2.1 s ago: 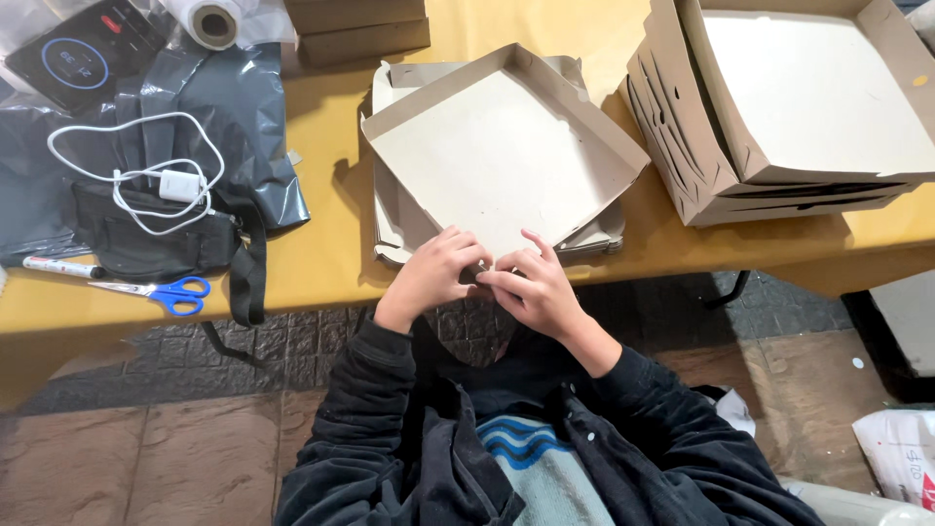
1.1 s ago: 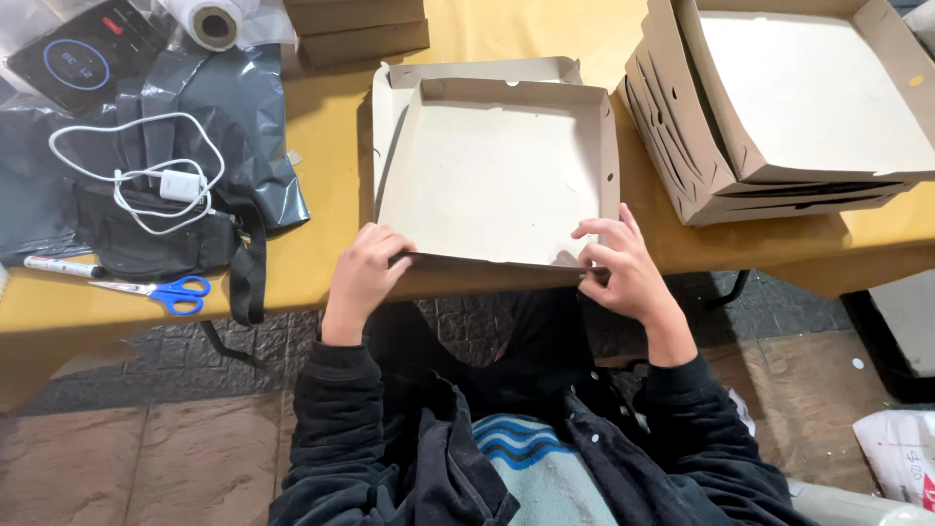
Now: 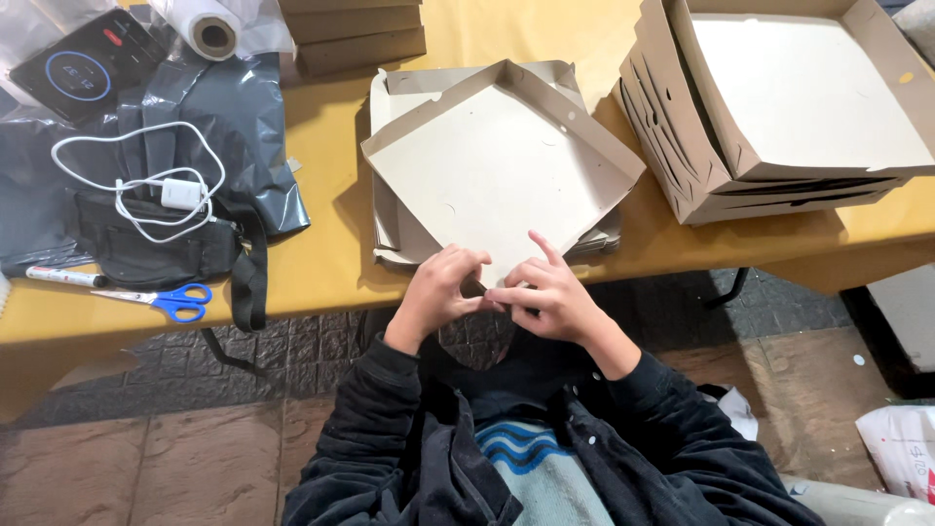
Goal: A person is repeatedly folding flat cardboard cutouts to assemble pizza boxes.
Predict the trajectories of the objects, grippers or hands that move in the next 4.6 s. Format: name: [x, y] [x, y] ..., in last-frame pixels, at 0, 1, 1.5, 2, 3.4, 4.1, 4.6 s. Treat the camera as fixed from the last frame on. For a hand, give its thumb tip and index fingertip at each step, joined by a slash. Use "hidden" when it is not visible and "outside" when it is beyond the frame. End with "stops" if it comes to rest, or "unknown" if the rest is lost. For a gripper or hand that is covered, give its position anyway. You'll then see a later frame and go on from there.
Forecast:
cardboard pizza box tray: [500, 172] [500, 170] [500, 170] [501, 170] [547, 91] [871, 32] [856, 58]
left hand: [502, 303]/[492, 265] [501, 312]/[488, 277] [494, 299]/[484, 288] [492, 277]/[485, 279] [515, 252]/[503, 246] [773, 152]/[768, 137] [773, 161]/[770, 152]
right hand: [511, 298]/[490, 297] [506, 307]/[503, 308] [508, 309]/[503, 309] [502, 297]/[498, 295] [578, 246]/[594, 216] [676, 248]/[694, 224] [696, 253]/[712, 234]

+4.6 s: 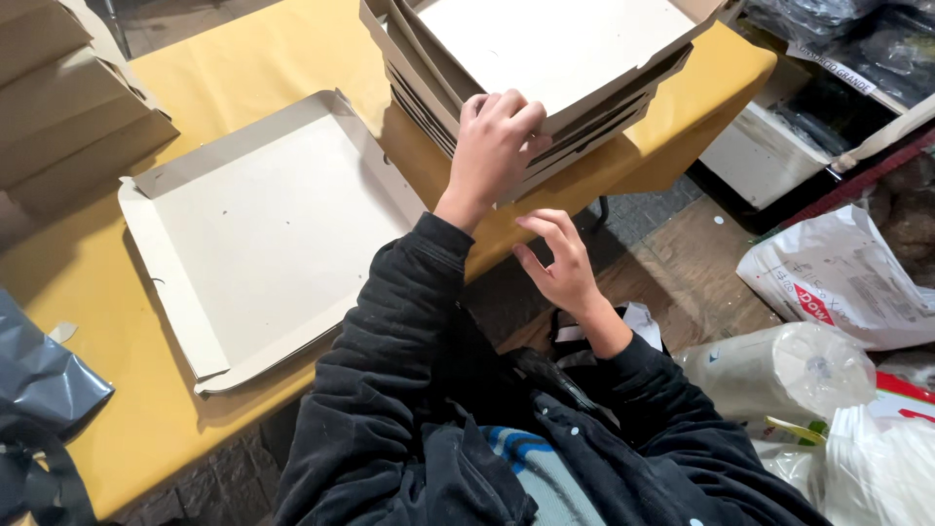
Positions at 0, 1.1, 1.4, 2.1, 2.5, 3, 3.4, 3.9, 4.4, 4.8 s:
cardboard pizza box tray: [548, 29] [528, 63] stops
left hand: [542, 132]/[534, 128] [449, 198]/[436, 152] [394, 269]/[385, 244] [368, 302]/[369, 287] [367, 294]/[368, 289] [357, 270]/[350, 274] [359, 271]/[355, 272] [368, 278]/[363, 280] [281, 352]/[274, 341] [265, 375]/[261, 376]
right hand: [518, 244]/[521, 223] [467, 259]/[465, 232] [445, 258]/[439, 233] [455, 241]/[435, 233] [447, 243]/[431, 238] [448, 212]/[433, 211] [434, 209]/[434, 199] [424, 226]/[430, 210] [428, 232]/[425, 227] [431, 231]/[428, 227]

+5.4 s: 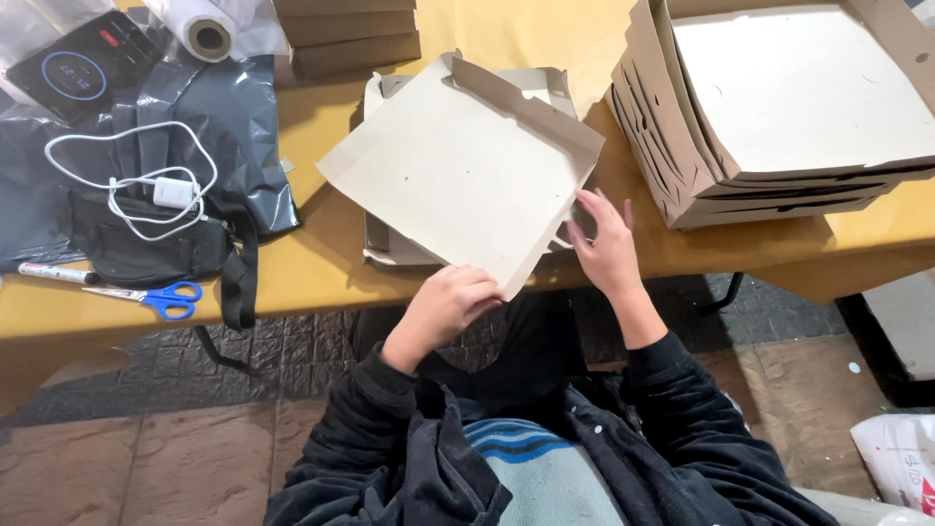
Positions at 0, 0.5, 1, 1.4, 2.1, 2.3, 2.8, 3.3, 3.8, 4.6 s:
left hand: [501, 304]/[499, 300] [496, 282]/[505, 267] [499, 285]/[500, 276] [500, 290]/[495, 280] [450, 275]/[449, 262] [418, 273]/[420, 267] [389, 293]/[389, 289] [446, 314]/[444, 309] [459, 296]/[456, 271] [471, 302]/[461, 278]
right hand: [567, 223]/[576, 192] [515, 292]/[505, 279] [516, 284]/[505, 282] [504, 279]/[497, 275] [523, 293]/[531, 271] [538, 287]/[544, 276] [577, 256]/[583, 245] [567, 225]/[563, 200] [477, 288]/[460, 282] [467, 286]/[457, 280]

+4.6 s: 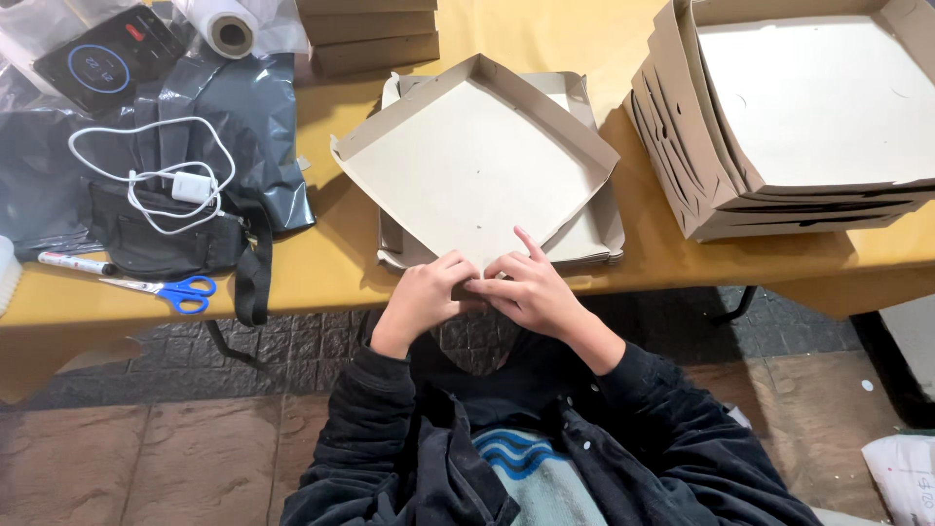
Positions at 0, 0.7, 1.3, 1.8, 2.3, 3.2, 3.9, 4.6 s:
cardboard pizza box tray: [476, 169] [479, 184] [501, 187] [504, 190] [516, 184] [517, 182] [486, 175] [565, 114]
left hand: [484, 308]/[475, 283] [449, 283]/[448, 270] [412, 275]/[413, 270] [454, 307]/[448, 299] [465, 308]/[471, 260] [482, 307]/[476, 273] [442, 291]/[431, 283] [496, 263]/[476, 254]
right hand: [481, 291]/[472, 286] [502, 308]/[508, 288] [581, 284]/[581, 280] [585, 256]/[584, 247] [481, 303]/[465, 300] [471, 287]/[465, 283] [572, 244]/[587, 206] [628, 243]/[691, 192]

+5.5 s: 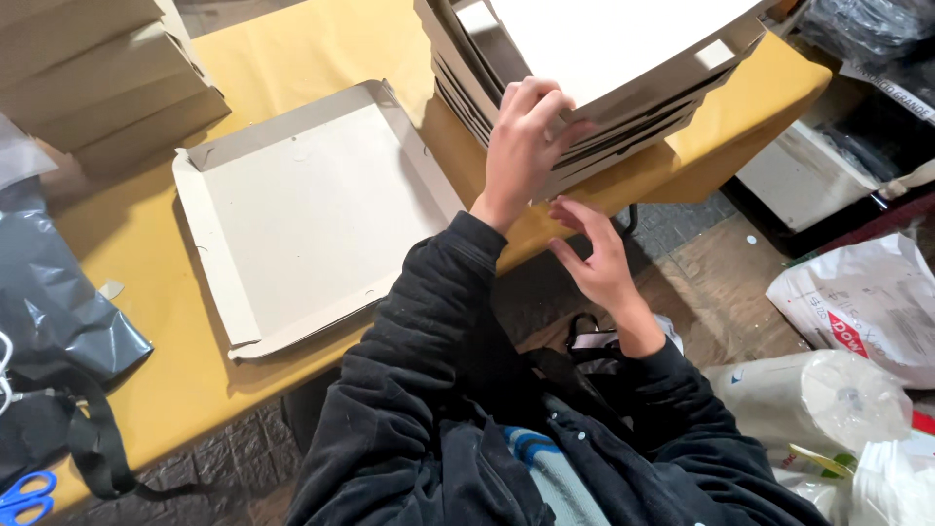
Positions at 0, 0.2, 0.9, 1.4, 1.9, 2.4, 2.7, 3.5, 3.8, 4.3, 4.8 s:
cardboard pizza box tray: [614, 22] [604, 30] [605, 52] stops
left hand: [593, 125]/[570, 111] [597, 129]/[572, 124] [573, 148]/[555, 127] [442, 238]/[435, 229] [404, 294]/[403, 277] [413, 290]/[410, 278] [413, 289]/[409, 270] [458, 265]/[452, 251] [462, 259]/[456, 249] [446, 267]/[444, 260] [415, 257]/[426, 248]
right hand: [552, 239]/[560, 200] [557, 238]/[565, 200] [534, 246]/[534, 213] [482, 249]/[478, 224] [485, 243]/[475, 223] [489, 242]/[473, 229] [488, 240]/[472, 230] [482, 239]/[469, 229] [482, 240]/[469, 229] [485, 241]/[471, 229] [483, 225]/[470, 214]

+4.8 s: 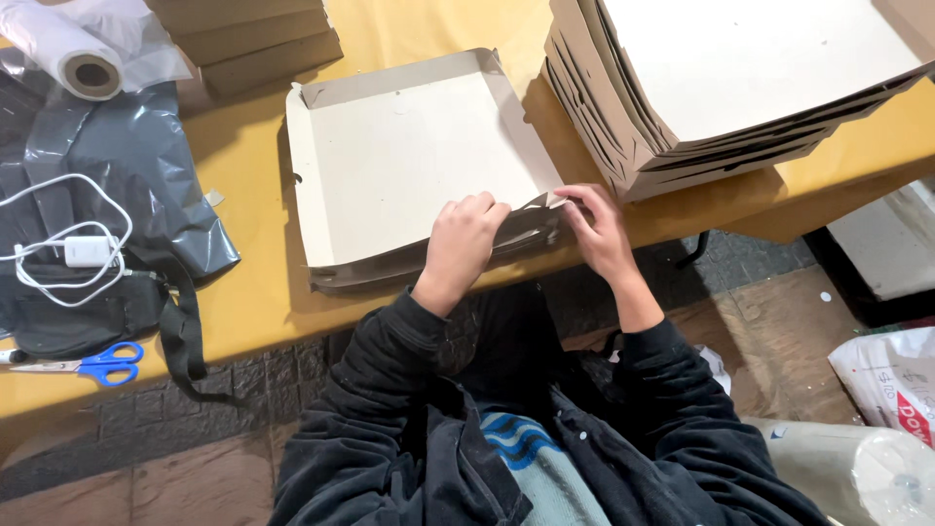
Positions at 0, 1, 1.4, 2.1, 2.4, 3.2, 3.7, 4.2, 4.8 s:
cardboard pizza box tray: [416, 158] [412, 165] [412, 167] [388, 186] [388, 192] [383, 167] [381, 163] [390, 164] [414, 182]
left hand: [489, 221]/[501, 215] [481, 236]/[483, 234] [366, 271]/[362, 266] [396, 323]/[390, 314] [436, 332]/[430, 322] [466, 277]/[466, 259] [458, 274]/[472, 235] [437, 272]/[449, 246] [341, 287]/[348, 283]
right hand: [564, 204]/[553, 190] [538, 206]/[538, 203] [529, 226]/[531, 212] [538, 209]/[538, 192] [533, 203]/[534, 170] [479, 285]/[471, 279] [474, 265]/[461, 264] [477, 274]/[475, 255] [518, 262]/[521, 254]

